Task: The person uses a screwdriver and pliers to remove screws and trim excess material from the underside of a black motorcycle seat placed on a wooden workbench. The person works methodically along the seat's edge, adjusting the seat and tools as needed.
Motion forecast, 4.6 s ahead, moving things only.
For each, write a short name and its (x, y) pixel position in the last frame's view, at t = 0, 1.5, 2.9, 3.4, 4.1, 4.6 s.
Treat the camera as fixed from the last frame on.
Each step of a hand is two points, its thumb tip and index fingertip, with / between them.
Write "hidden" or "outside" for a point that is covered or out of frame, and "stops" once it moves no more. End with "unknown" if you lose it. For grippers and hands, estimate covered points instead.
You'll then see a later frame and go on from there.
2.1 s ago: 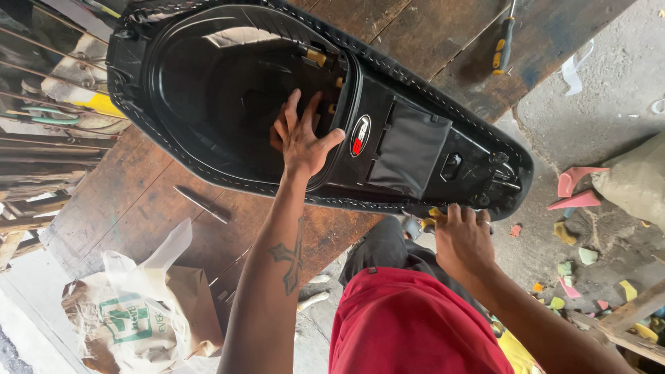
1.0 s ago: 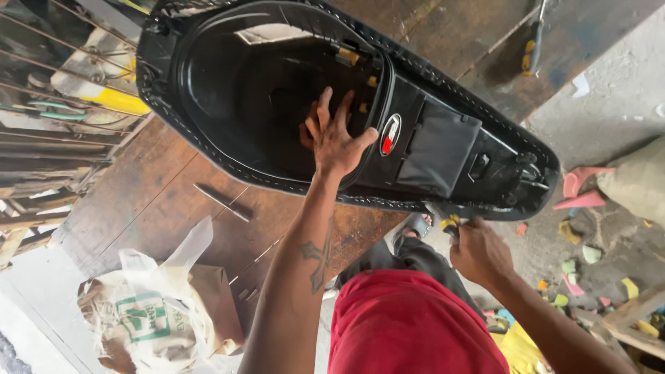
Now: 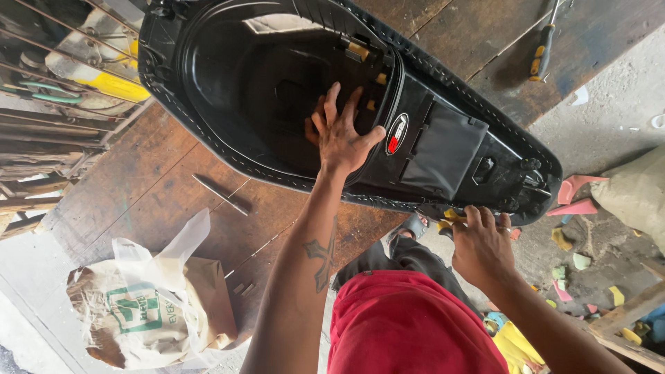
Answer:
yellow and black pliers: (447, 219) (435, 228) (435, 214) (435, 218) (430, 224) (425, 224)
right hand: (461, 242)/(458, 225) (443, 243)/(449, 247) (452, 236)/(450, 221) (450, 244)/(447, 224) (434, 236)/(441, 237) (434, 244)/(439, 240)

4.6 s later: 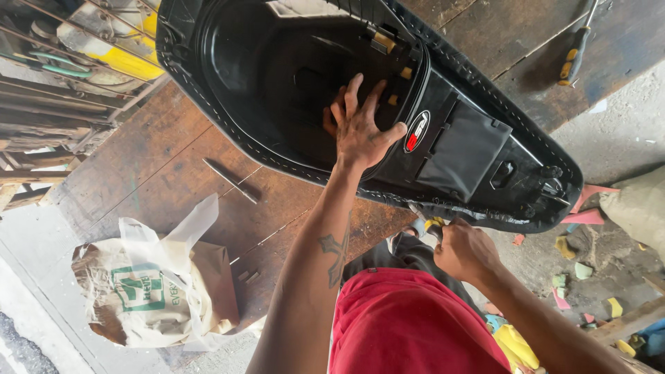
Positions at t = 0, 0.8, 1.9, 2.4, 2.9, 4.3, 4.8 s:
right hand: (442, 244)/(446, 241) (439, 240)/(446, 238) (446, 243)/(449, 232) (429, 238)/(440, 249) (447, 239)/(447, 223) (431, 240)/(440, 238) (433, 246)/(442, 232)

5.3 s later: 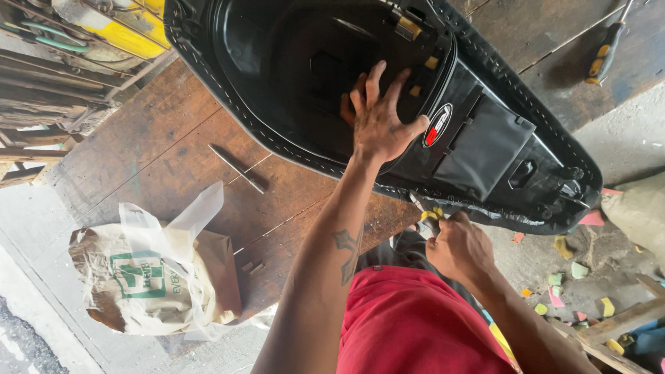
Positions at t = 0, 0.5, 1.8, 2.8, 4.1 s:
yellow and black pliers: (431, 217) (437, 208) (426, 221) (424, 207) (530, 331)
left hand: (424, 125)/(406, 75) (424, 125)/(407, 74) (427, 124)/(409, 75) (428, 125)/(411, 76) (455, 235)/(463, 198)
right hand: (432, 241)/(445, 227) (447, 229)/(449, 216) (431, 235)/(437, 236) (435, 236)/(437, 214) (513, 339)/(509, 325)

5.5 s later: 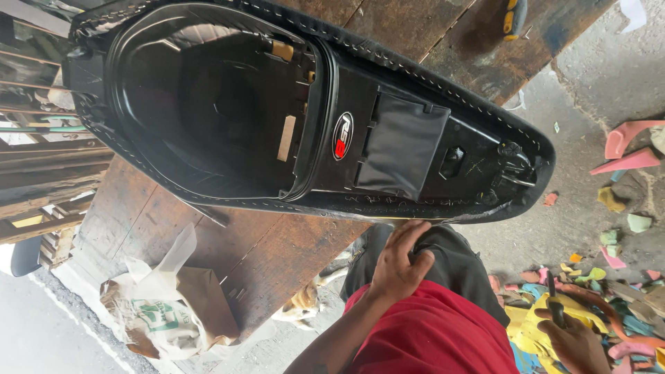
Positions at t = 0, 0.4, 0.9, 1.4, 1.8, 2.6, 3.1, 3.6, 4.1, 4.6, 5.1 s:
yellow and black pliers: (556, 305) (553, 310) (544, 318) (542, 323) (543, 316) (553, 310) (566, 302) (533, 199) (513, 210) (509, 289) (508, 280)
left hand: (428, 252)/(425, 223) (423, 227)/(419, 199) (479, 267)/(487, 221) (524, 249)/(507, 202) (507, 254)/(509, 205) (497, 272)/(491, 232) (503, 221)/(503, 225) (491, 223)/(492, 223) (488, 221)/(492, 232) (475, 239)/(483, 203) (485, 244)/(482, 205)
right hand: (538, 318)/(536, 306) (539, 325)/(535, 317) (530, 332)/(526, 323) (528, 338)/(523, 328) (529, 332)/(525, 323) (538, 325)/(536, 319) (544, 304)/(541, 310) (511, 205)/(508, 208) (502, 211)/(492, 218) (507, 284)/(500, 283) (504, 279)/(497, 282)

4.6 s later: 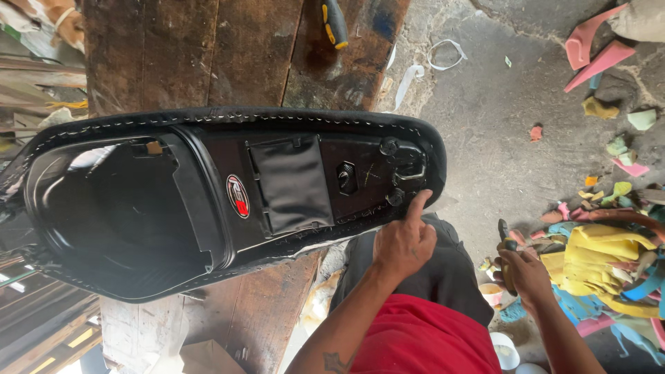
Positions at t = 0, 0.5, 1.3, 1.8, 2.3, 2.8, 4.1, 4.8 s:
black motorcycle seat: (213, 197) (213, 197) (213, 197) (213, 197) (213, 197) (213, 197) (259, 252) (216, 160)
yellow and black pliers: (507, 250) (501, 243) (511, 240) (510, 247) (490, 239) (537, 206) hidden (454, 84)
left hand: (429, 226)/(425, 187) (439, 227)/(425, 189) (434, 238)/(429, 198) (392, 237)/(398, 231) (340, 222)/(343, 214) (134, 292)/(129, 297) (231, 327)/(231, 290) (288, 245)/(305, 229)
right hand: (501, 247)/(497, 247) (496, 244)/(492, 247) (507, 249)/(509, 249) (502, 258)/(500, 245) (485, 266)/(476, 250) (540, 231)/(527, 213) (544, 119)/(519, 100) (468, 101)/(454, 71)

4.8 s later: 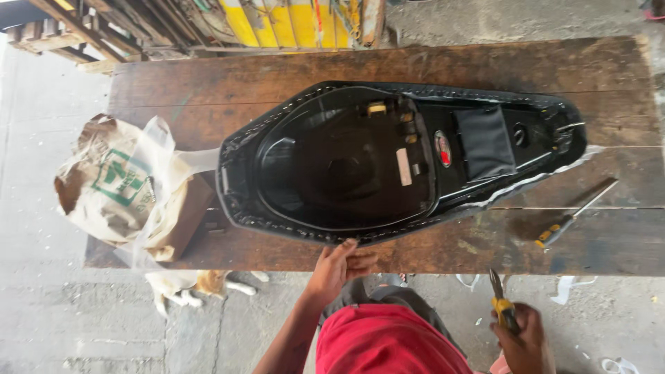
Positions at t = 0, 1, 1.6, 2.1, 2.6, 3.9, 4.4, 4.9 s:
yellow and black pliers: (503, 308) (482, 225) (477, 226) (474, 218) (473, 242) (463, 230) (462, 232) (454, 245)
left hand: (352, 238)/(360, 242) (352, 243)/(358, 233) (351, 243)/(357, 228) (356, 244)/(359, 231) (356, 245)/(362, 230) (356, 242)/(361, 230) (357, 239)/(361, 227) (367, 249)/(364, 231)
right hand: (498, 323)/(510, 304) (497, 241)/(488, 228) (496, 247)/(487, 235) (489, 228)/(482, 219) (475, 256)/(482, 261) (482, 249)/(475, 236) (485, 257)/(473, 240) (458, 262)/(456, 263)

